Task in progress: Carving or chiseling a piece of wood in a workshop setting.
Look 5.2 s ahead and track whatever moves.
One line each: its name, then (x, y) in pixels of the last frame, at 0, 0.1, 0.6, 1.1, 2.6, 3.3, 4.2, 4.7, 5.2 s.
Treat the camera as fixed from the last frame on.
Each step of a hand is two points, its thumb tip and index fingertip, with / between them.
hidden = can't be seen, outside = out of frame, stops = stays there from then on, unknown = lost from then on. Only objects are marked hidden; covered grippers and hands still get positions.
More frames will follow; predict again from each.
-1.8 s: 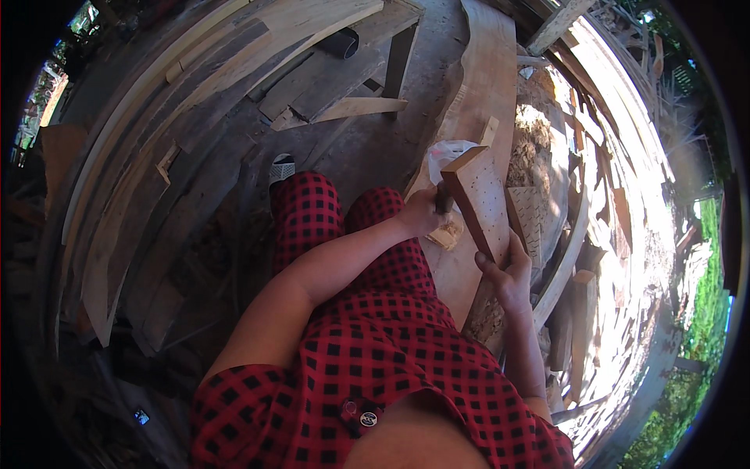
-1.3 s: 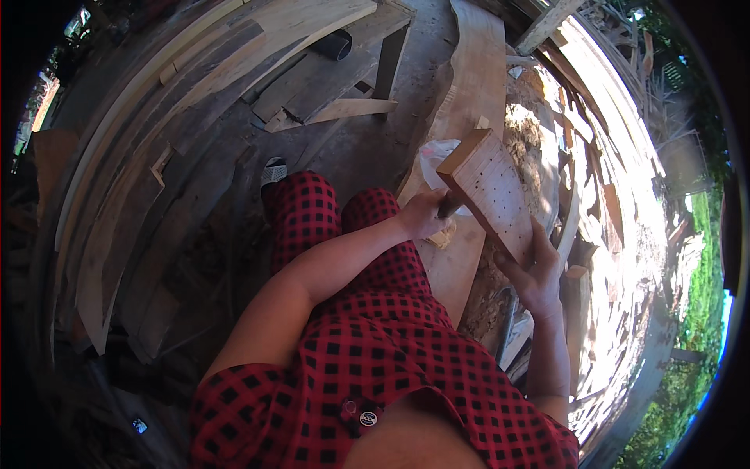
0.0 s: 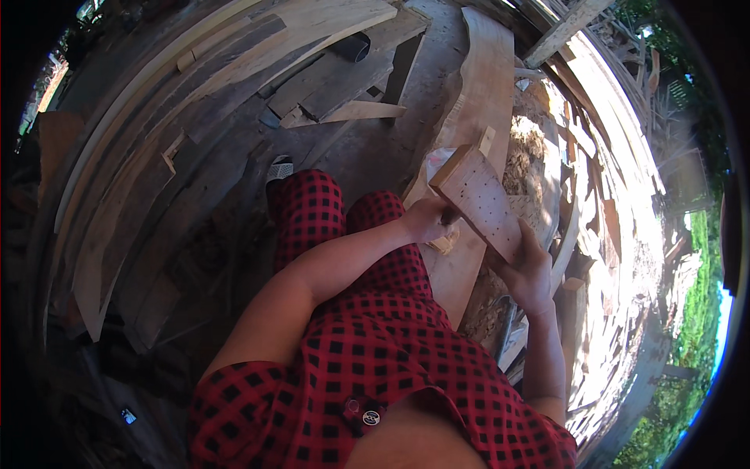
wooden block mallet with small holes: (477, 202) (469, 206) (467, 213) (467, 211) (466, 199) (465, 202) (464, 204) (464, 200) (458, 207)
left hand: (451, 226)/(455, 217) (450, 225)/(454, 215) (450, 224)/(453, 213) (449, 226)/(450, 214) (445, 225)/(447, 212) (447, 220)/(449, 208) (446, 222)/(448, 208) (443, 225)/(446, 207) (447, 223)/(452, 200)
right hand: (488, 260)/(512, 219) (485, 261)/(507, 220) (484, 263)/(503, 226) (482, 262)/(497, 236) (480, 252)/(494, 227) (480, 257)/(492, 230) (480, 255)/(496, 225) (483, 248)/(496, 221) (476, 258)/(490, 225)

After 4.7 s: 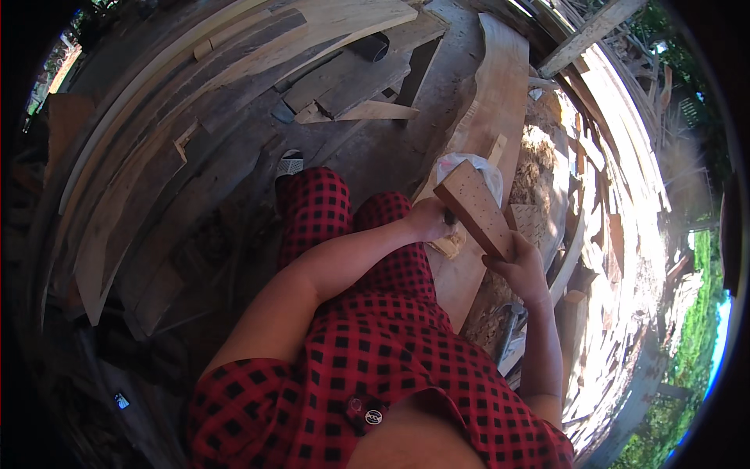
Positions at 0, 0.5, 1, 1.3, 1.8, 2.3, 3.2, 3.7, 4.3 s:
right hand: (491, 256)/(504, 231) (483, 265)/(498, 234) (481, 267)/(501, 231) (478, 266)/(501, 231) (478, 261)/(501, 230) (475, 261)/(493, 233) stops

